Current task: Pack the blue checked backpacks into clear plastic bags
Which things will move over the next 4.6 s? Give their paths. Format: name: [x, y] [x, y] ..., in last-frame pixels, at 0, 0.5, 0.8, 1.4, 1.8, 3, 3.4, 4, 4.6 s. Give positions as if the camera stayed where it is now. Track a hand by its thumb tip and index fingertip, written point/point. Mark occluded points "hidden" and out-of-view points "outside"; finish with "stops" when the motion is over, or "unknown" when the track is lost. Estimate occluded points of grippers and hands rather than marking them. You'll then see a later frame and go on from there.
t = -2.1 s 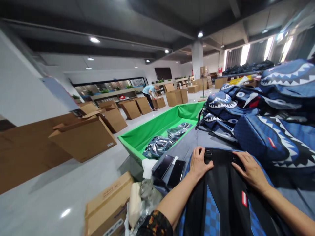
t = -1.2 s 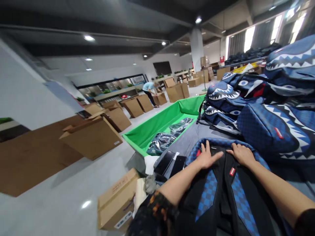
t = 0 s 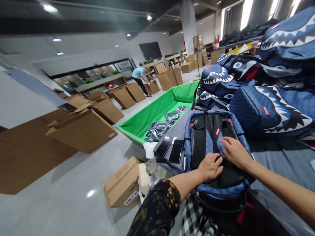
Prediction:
blue checked backpack: [216, 152] [215, 156] [218, 160] [222, 163] [216, 158] [214, 147] stops
clear plastic bag: hidden hidden hidden hidden hidden outside outside outside [280, 163]
left hand: [223, 168]/[223, 160] [219, 158]/[213, 141] [224, 171]/[216, 149] [227, 145]/[223, 132] [227, 147]/[223, 133] unknown
right hand: [222, 149]/[219, 146] [219, 179]/[218, 179] [220, 159]/[215, 154] [229, 137]/[224, 134] [232, 129]/[227, 125] outside unknown

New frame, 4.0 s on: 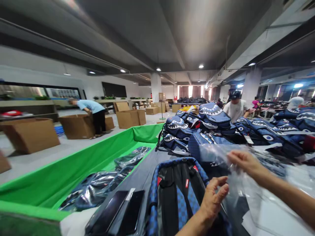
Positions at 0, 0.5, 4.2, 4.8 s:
clear plastic bag: [231, 180] [217, 184] hidden hidden
left hand: [223, 186]/[223, 180] [196, 190]/[198, 188] unknown
right hand: [225, 157]/[230, 166] [238, 160]/[237, 171] unknown

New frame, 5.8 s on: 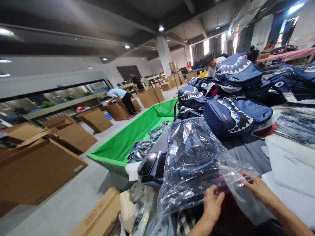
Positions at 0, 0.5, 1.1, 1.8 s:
left hand: [221, 193]/[219, 189] [221, 195]/[218, 197] [238, 193]/[238, 196] [235, 202]/[232, 200]
right hand: [234, 178]/[237, 181] [238, 186]/[236, 181] [250, 204]/[247, 192] outside/[260, 217]

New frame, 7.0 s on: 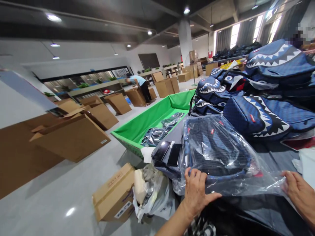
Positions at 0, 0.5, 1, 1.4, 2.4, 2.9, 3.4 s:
left hand: [224, 196]/[208, 178] [217, 189]/[211, 184] [211, 172]/[208, 177] [211, 170]/[209, 178] unknown

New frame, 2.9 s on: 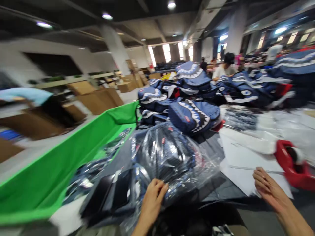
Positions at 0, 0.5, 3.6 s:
right hand: [257, 163]/[263, 174] [182, 184]/[187, 184] [254, 166]/[259, 178]

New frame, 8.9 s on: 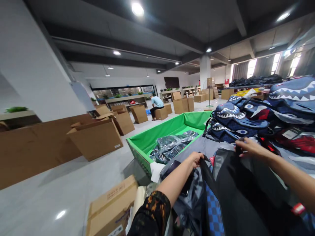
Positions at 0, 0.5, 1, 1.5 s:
blue checked backpack: [246, 197] [220, 182] [209, 173] [236, 179]
left hand: [207, 153]/[206, 157] [205, 153]/[205, 154] [191, 157]/[194, 160] [197, 144]/[198, 147]
right hand: [230, 145]/[230, 147] [220, 147]/[216, 148] [207, 164]/[209, 167] [199, 155]/[193, 147]

